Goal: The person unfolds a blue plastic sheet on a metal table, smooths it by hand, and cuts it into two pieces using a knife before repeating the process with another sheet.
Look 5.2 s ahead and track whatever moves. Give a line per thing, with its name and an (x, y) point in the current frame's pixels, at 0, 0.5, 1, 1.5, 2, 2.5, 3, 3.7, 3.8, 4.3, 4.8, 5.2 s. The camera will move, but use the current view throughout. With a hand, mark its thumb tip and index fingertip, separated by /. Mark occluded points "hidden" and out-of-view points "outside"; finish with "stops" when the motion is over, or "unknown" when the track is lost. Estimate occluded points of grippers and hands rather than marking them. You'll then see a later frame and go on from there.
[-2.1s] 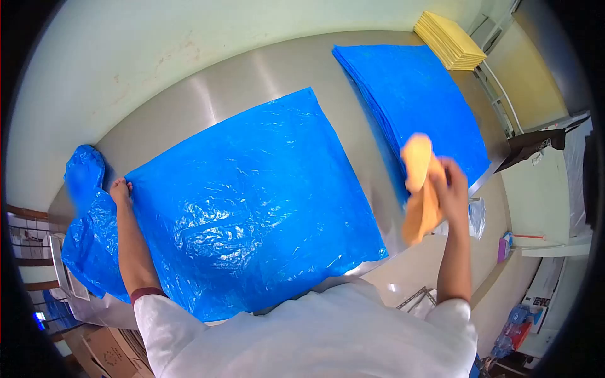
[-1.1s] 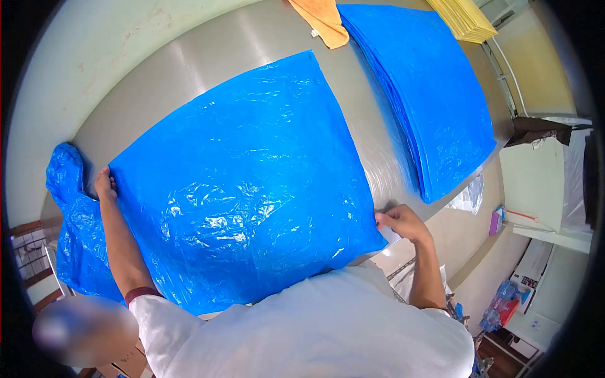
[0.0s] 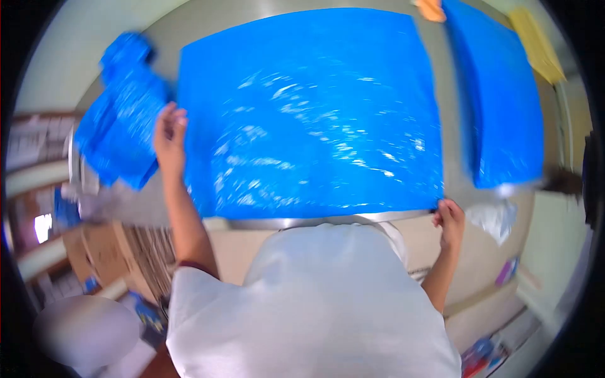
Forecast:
blue plastic sheet: (307, 118) (293, 135) (304, 131) (313, 130) (298, 120) (298, 121) (307, 134) (326, 101) (328, 97) (331, 86) (331, 88) (338, 88)
green-handled knife: hidden hidden hidden hidden (427, 93) (423, 83) (469, 121) stops
left hand: (180, 117)/(171, 108) (196, 221)/(193, 218) (184, 215)/(186, 213) (178, 213)/(182, 212) (177, 221)/(175, 224) (178, 219)/(174, 214) (393, 179)/(401, 146) unknown
right hand: (441, 202)/(438, 203) (442, 193)/(441, 200) (442, 198)/(438, 201) (435, 201)/(434, 204) (437, 185)/(438, 183) (437, 104)/(440, 93) (404, 185)/(427, 156) (403, 186)/(427, 154) (399, 155)/(422, 123) (397, 184)/(421, 157) (422, 179)/(436, 170) (431, 176)/(440, 170)

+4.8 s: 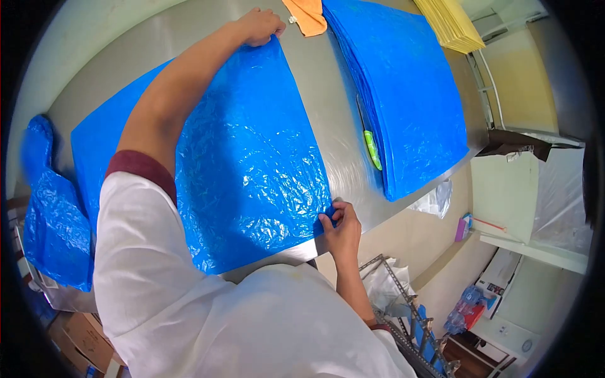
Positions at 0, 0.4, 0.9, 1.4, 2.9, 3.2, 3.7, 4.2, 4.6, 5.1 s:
blue plastic sheet: (208, 156) (213, 158) (216, 150) (211, 148) (218, 145) (225, 154) (233, 157) (248, 164) (248, 181) (245, 190)
left hand: (266, 36)/(275, 33) (265, 37)/(270, 33) (253, 33)/(261, 32) (249, 30)/(257, 28) (269, 28)/(265, 21) (290, 66)/(278, 40) (301, 66)/(291, 38) (337, 190)/(340, 155) unknown
right hand: (323, 217)/(336, 205) (332, 213)/(340, 205) (334, 221)/(332, 208) (334, 225)/(331, 210) (332, 229)/(330, 213) (333, 229)/(331, 214) (335, 228)/(334, 214) (338, 230)/(335, 220) (340, 234)/(339, 228) (341, 236)/(340, 229)

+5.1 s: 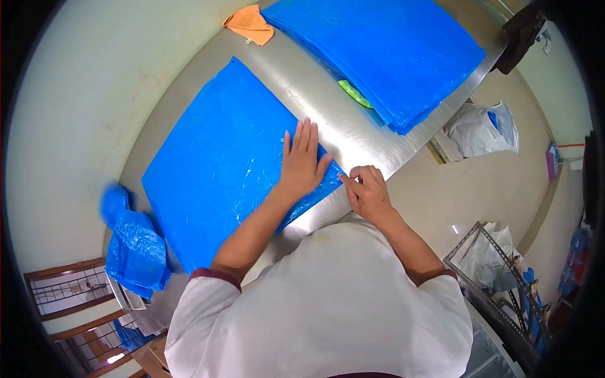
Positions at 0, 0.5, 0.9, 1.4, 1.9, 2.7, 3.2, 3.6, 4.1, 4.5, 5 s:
green-handled knife: (347, 87) (347, 87) (336, 103) (377, 209) (370, 213) (371, 211) (360, 202) (364, 200) (370, 203) (364, 199) (365, 198)
left hand: (329, 158)/(316, 126) (343, 208)/(334, 177) stops
right hand: (351, 187)/(343, 179) (352, 145)/(344, 134) (350, 121)/(350, 103) (379, 224)/(386, 201) (375, 229)/(372, 211) (375, 226)/(371, 210) (364, 214)/(360, 196) (370, 213)/(365, 195) (376, 214)/(371, 198) (370, 210)/(364, 194) (370, 208)/(365, 192)

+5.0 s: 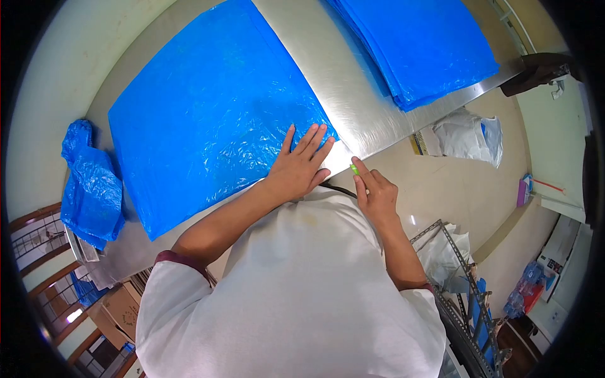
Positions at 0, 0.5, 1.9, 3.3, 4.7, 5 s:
green-handled knife: (353, 165) (342, 145) (328, 115) (307, 81) (302, 72) (295, 61)
right hand: (357, 177)/(356, 159) (347, 157)/(347, 139) (333, 126)/(332, 108) (312, 90)/(310, 76) (306, 80)/(306, 66) (299, 69)/(299, 55)

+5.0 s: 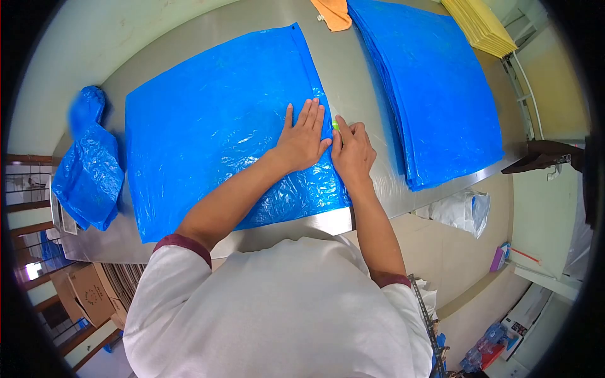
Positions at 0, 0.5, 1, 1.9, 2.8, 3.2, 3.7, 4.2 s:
green-handled knife: (335, 124) (331, 111) (333, 116) (324, 84) (317, 65) (312, 51) (317, 29) (323, 39)
left hand: (327, 139)/(319, 107) (323, 129)/(319, 97) (320, 105)/(311, 78) (318, 78)/(310, 52) (311, 72)/(301, 51) (310, 73)/(301, 51) (311, 74)/(303, 53) (343, 104)/(343, 101)
right hand: (337, 133)/(340, 119) (332, 117)/(334, 104) (334, 123)/(336, 109) (325, 90)/(327, 78) (319, 72)/(321, 60) (314, 56)/(316, 46) (319, 36)/(323, 25) (331, 136)/(333, 125)

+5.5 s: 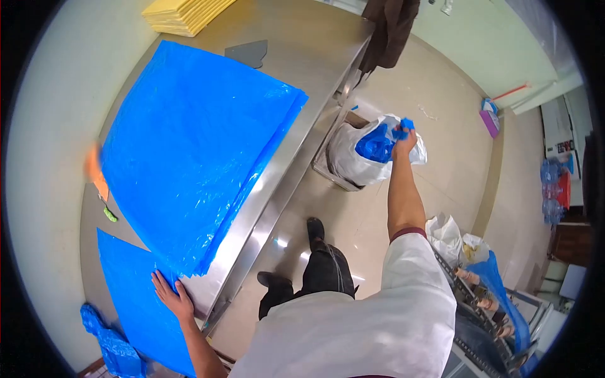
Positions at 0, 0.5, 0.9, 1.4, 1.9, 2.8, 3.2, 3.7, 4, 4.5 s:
blue plastic sheet: (140, 302) (139, 301) (144, 305) (148, 297) (155, 298) (138, 324) (144, 328) stops
green-handled knife: (108, 212) (108, 212) (108, 212) (108, 212) (108, 212) (175, 298) (213, 348) (208, 346) (200, 343) (196, 342)
narrow blue plastic strip: (404, 129) (397, 144) hidden hidden hidden hidden hidden hidden hidden hidden
left hand: (176, 282)/(157, 272) (174, 280)/(157, 271) (174, 280)/(155, 271) (109, 247)/(103, 242) (126, 320)/(119, 319) (165, 324)/(150, 312) (175, 331)/(160, 322) stops
right hand: (403, 125)/(400, 124) (382, 143)/(381, 143) (402, 141)/(407, 137) (269, 279)/(264, 268) (152, 312)/(137, 302) (184, 307)/(175, 295) (224, 353)/(215, 346) (219, 351)/(209, 344) (210, 346)/(199, 340) (207, 345)/(196, 339)

